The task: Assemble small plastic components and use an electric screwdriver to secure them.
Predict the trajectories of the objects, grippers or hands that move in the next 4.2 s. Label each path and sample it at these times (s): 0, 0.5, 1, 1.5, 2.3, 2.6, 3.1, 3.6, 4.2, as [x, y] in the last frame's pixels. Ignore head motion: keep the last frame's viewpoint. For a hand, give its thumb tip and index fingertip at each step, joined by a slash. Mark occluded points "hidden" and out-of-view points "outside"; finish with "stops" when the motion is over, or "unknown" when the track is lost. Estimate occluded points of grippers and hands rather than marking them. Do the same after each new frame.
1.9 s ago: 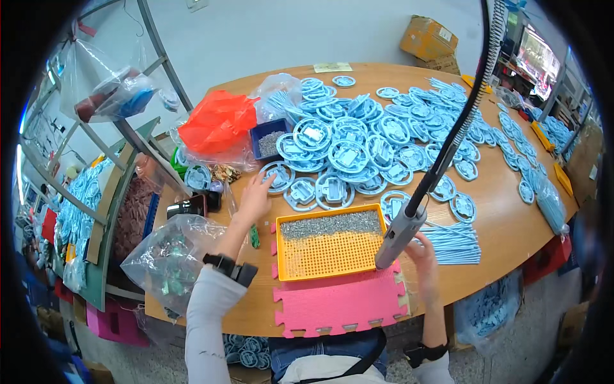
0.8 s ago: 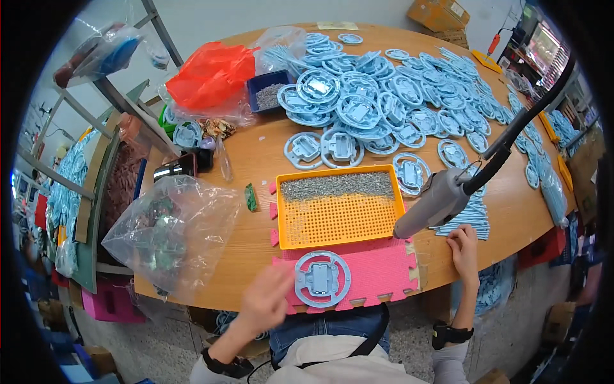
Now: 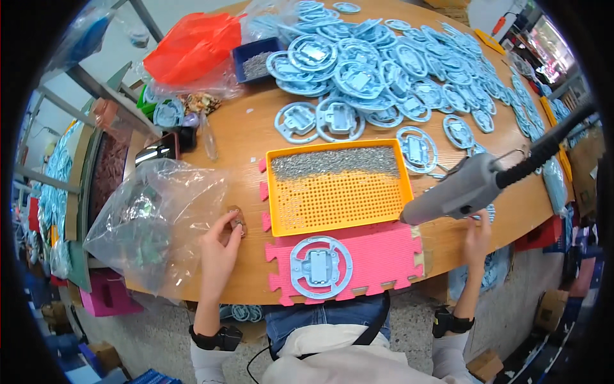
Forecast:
light blue steering-wheel back shell: [321, 268] [321, 268] [322, 269] [323, 268] [322, 268] [323, 268] [321, 266] [334, 258] [330, 262]
small brown and green circuit board: [237, 221] [231, 231] [315, 266] [317, 266] [316, 266] [317, 267] [317, 264] [317, 269] [313, 269]
thin light blue plastic rod: hidden [400, 262] [391, 264] [385, 268] [381, 270] [369, 273] [367, 273] hidden hidden
left hand: [237, 226]/[235, 214] [226, 233]/[222, 226] [304, 278]/[313, 267] [304, 277]/[315, 266] [304, 277]/[315, 266] [305, 276]/[315, 265] [312, 277]/[316, 265] [333, 282]/[327, 263] [329, 281]/[324, 259]
right hand: [469, 220]/[471, 219] [377, 266]/[375, 251] [357, 264]/[355, 247] [348, 268]/[350, 248] [341, 271]/[348, 247] [323, 285]/[336, 242] [323, 283]/[337, 237] [376, 254]/[367, 232] [376, 263]/[368, 254]

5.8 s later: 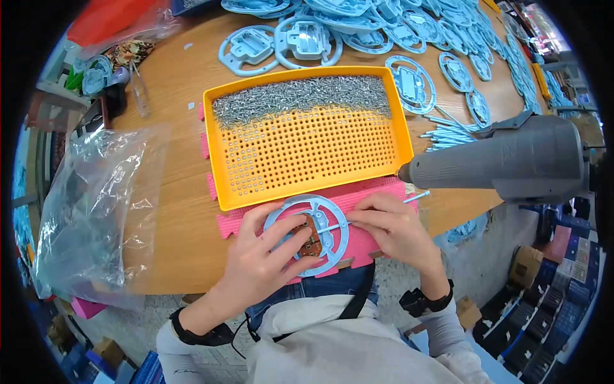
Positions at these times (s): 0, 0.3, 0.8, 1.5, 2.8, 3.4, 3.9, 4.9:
light blue steering-wheel back shell: [310, 235] [310, 235] [312, 237] [321, 236] stops
gray electric screwdriver: [499, 161] [499, 161] [499, 168] [366, 138] [463, 269] [416, 307] [403, 311] [344, 98]
right hand: [361, 226]/[351, 217] [361, 224]/[353, 205] [443, 178]/[456, 97] [346, 252]/[243, 64] outside/[400, 201] [374, 375]/[364, 262] [359, 375]/[335, 273] [341, 172]/[226, 69]

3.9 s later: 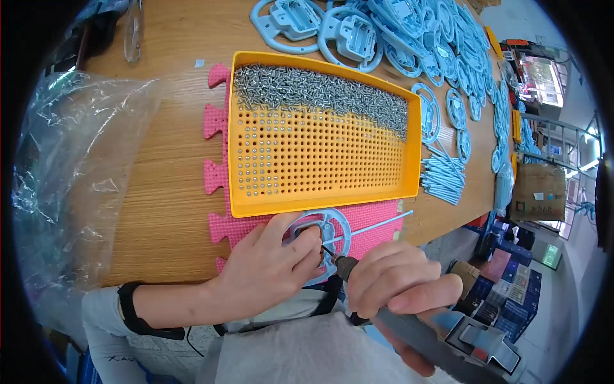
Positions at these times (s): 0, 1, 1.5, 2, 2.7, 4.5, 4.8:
gray electric screwdriver: [430, 326] [465, 161] [497, 253] [443, 331] [413, 344] [467, 135] [494, 224]
left hand: [309, 269]/[308, 248] [306, 264]/[307, 253] [301, 287]/[310, 258] [287, 280]/[304, 260] [286, 279]/[305, 262] [286, 279]/[298, 262] [285, 280]/[299, 261]
right hand: [409, 380]/[403, 304] [499, 254]/[386, 63] [535, 341]/[543, 222] [420, 339]/[423, 321] [370, 341]/[380, 330] [492, 184]/[350, 41] [544, 323]/[534, 171]

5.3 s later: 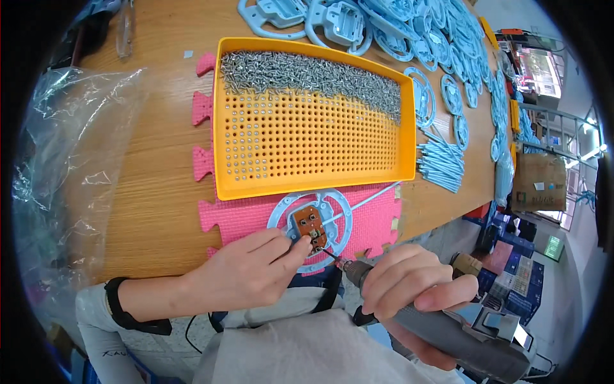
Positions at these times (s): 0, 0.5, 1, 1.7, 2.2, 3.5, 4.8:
light blue steering-wheel back shell: [311, 228] [310, 232] [314, 231] [315, 231] [319, 232] [313, 232] [280, 235]
light blue steering-wheel front cover: [452, 95] [452, 95] [452, 95] [452, 95] [452, 95] [452, 95] [439, 86]
small brown and green circuit board: [310, 228] [309, 230] [313, 230] [313, 229] [319, 229] [314, 229] [277, 235]
gray electric screwdriver: [438, 322] [426, 329] [474, 299] [456, 96] [476, 114] [452, 284] [505, 198]
right hand: [439, 376]/[434, 300] [400, 341]/[410, 309] [490, 361]/[475, 304] [426, 102]/[383, 7] [542, 184]/outside [424, 364]/[390, 247] [437, 83]/[449, 71]

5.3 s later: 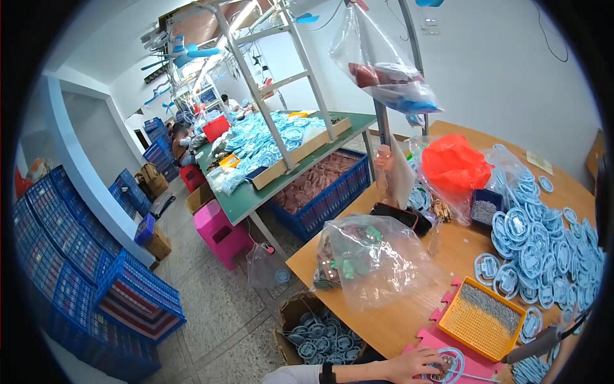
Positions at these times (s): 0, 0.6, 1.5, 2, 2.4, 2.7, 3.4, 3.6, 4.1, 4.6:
light blue steering-wheel front cover: [529, 344] [467, 381] [458, 372] [444, 367] [443, 368] [443, 367] [441, 365] [440, 365] [439, 370] [454, 370]
thin light blue plastic rod: [477, 378] [477, 378] [477, 378] [477, 378] [477, 378] [477, 378] [478, 378] [477, 379] [478, 379] [486, 367]
left hand: outside/[438, 375] outside/[469, 383] [425, 364]/[431, 350] [428, 365]/[439, 353] [427, 365]/[439, 355] [427, 365]/[439, 354] [434, 371]/[444, 353] [433, 371]/[445, 354] [432, 371]/[443, 358] [430, 367]/[455, 364]
right hand: [485, 308]/[501, 288] outside outside/[467, 358] [438, 383]/[450, 354] outside/[448, 355] [437, 383]/[448, 354] [423, 382]/[450, 345] [422, 381]/[446, 346] [425, 379]/[447, 348] [468, 379]/[472, 366]

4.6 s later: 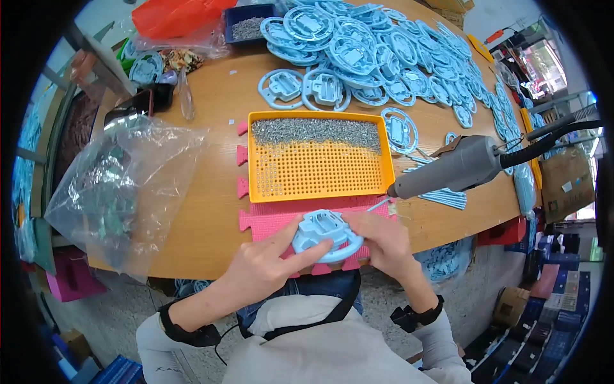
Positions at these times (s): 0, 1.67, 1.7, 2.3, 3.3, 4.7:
light blue steering-wheel back shell: [326, 233] [295, 243] [295, 243] [295, 243] [304, 236] [315, 235]
light blue steering-wheel front cover: [328, 243] [294, 247] [294, 247] [294, 247] [304, 240] [314, 237]
thin light blue plastic rod: [371, 208] [358, 227] stops
gray electric screwdriver: [449, 170] [472, 207] [470, 205] [454, 202] [415, 172] [319, 174]
yellow perforated screw tray: [319, 156] [316, 161] [315, 161] [331, 164] [324, 163] [324, 163]
left hand: [293, 259]/[322, 238] [244, 173]/[242, 155] [243, 174]/[241, 155] [261, 172]/[262, 152] [293, 275]/[315, 260] [308, 271]/[329, 251]
right hand: [359, 237]/[350, 223] [460, 223]/[447, 188] [457, 221]/[441, 187] [434, 215]/[421, 182] [474, 252]/[424, 163] [393, 281]/[366, 165]

